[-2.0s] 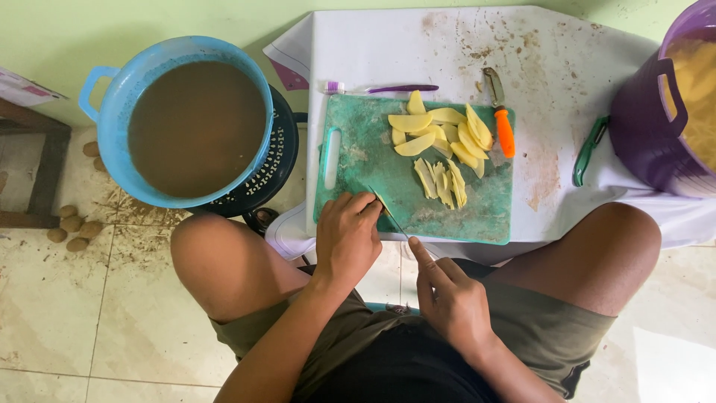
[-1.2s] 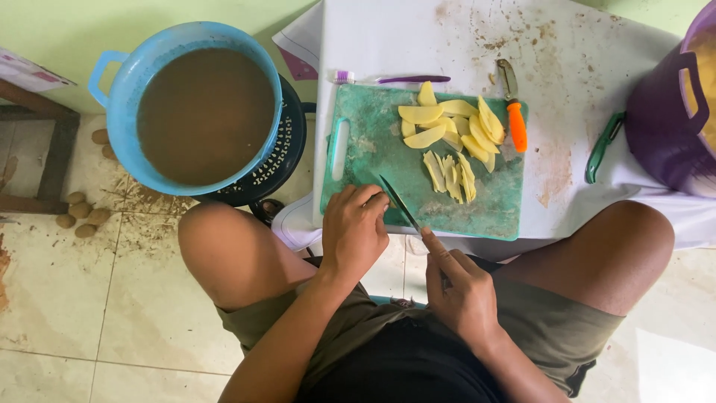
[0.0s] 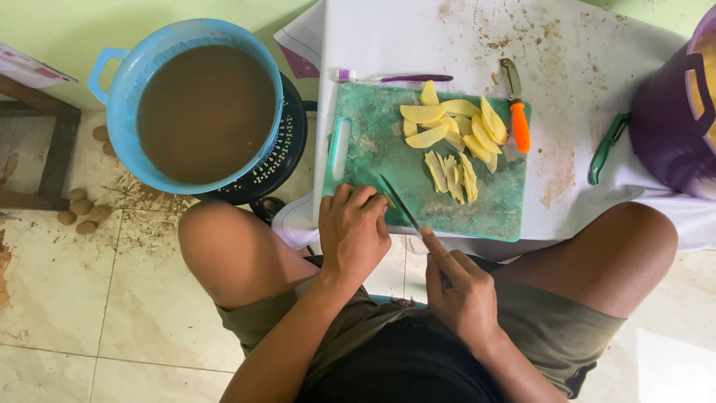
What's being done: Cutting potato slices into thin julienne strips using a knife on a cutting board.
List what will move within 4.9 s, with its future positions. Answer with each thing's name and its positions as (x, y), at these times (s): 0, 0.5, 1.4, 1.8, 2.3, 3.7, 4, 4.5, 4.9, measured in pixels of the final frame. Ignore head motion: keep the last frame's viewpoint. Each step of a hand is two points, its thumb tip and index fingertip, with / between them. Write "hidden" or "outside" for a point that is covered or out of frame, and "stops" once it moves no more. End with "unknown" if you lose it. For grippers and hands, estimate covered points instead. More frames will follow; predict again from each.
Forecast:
black-handled kitchen knife: (420, 229) (411, 227) (409, 227) (437, 217) (448, 217) (445, 228) (441, 220) (420, 219) (407, 223)
yellow potato slice: (426, 137) (426, 137) (426, 137) (426, 137) (426, 137) (387, 150) (372, 190) (386, 195) (387, 200)
left hand: (374, 215)/(383, 206) (374, 216)/(379, 206) (377, 206)/(379, 203) (382, 208)/(384, 201) (439, 224)/(428, 189) (375, 162)/(383, 147) (362, 184)/(370, 166) (376, 192)/(382, 195) (370, 196)/(382, 197)
right hand: (437, 261)/(427, 229) (429, 255)/(416, 224) (427, 256)/(416, 225) (458, 243)/(443, 220) (466, 238)/(446, 224) (458, 260)/(462, 229) (459, 250)/(456, 218) (435, 254)/(429, 219) (425, 259)/(415, 222)

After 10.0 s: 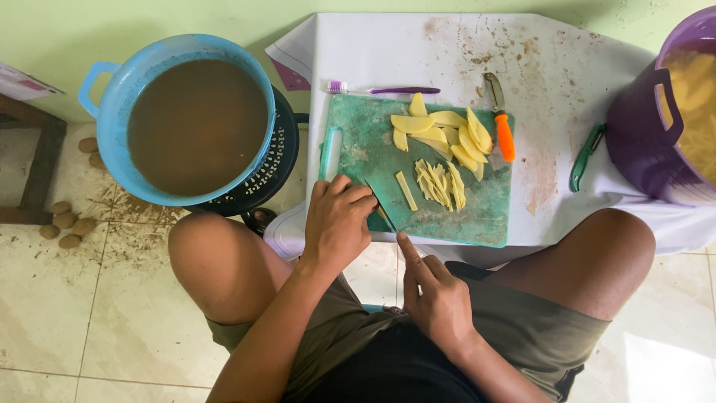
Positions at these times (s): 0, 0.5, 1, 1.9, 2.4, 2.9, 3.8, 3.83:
black-handled kitchen knife: (395, 231) (393, 225) (411, 224) (392, 227) (420, 219) (394, 227) (406, 243) (409, 246)
right hand: (418, 270)/(403, 233) (414, 264)/(400, 227) (428, 261)/(419, 227) (413, 266)/(400, 230) (433, 250)/(427, 219) (413, 264)/(400, 228) (426, 277)/(414, 246) (430, 280)/(418, 247)

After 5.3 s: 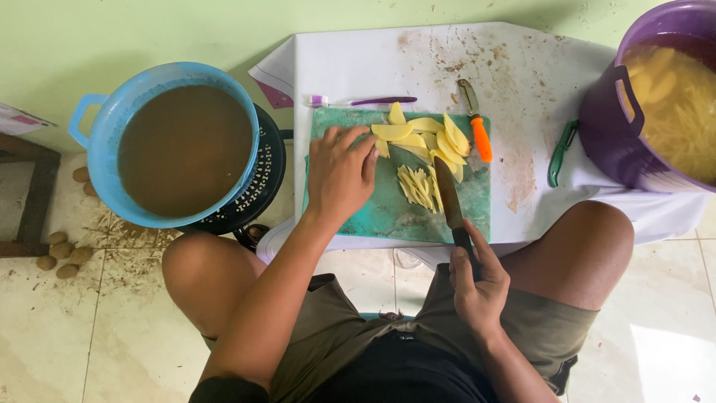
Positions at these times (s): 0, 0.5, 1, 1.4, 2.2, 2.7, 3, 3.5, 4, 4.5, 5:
black-handled kitchen knife: (455, 219) (451, 222) (467, 252) (457, 259) (451, 242) (449, 244) (444, 241) (432, 243) (393, 233) stops
yellow potato slice: (390, 131) (388, 136) (359, 200) (367, 201) (357, 198) (357, 198) (357, 198) (357, 198) (365, 202) (374, 207) (373, 207)
left hand: (373, 152)/(375, 139) (379, 145)/(381, 138) (350, 195)/(350, 177) (356, 193)/(359, 178) (456, 239)/(444, 201) (380, 214)/(377, 201) (441, 244)/(429, 213) (359, 208)/(361, 194) (360, 217)/(360, 204) (362, 216)/(369, 202) (363, 215)/(367, 205)
right hand: (459, 256)/(467, 223) (458, 256)/(463, 222) (477, 289)/(479, 255) (460, 299)/(466, 269) (460, 280)/(452, 254) (455, 279)/(451, 254) (454, 277)/(447, 254) (441, 283)/(444, 251) (406, 270)/(400, 232) stops

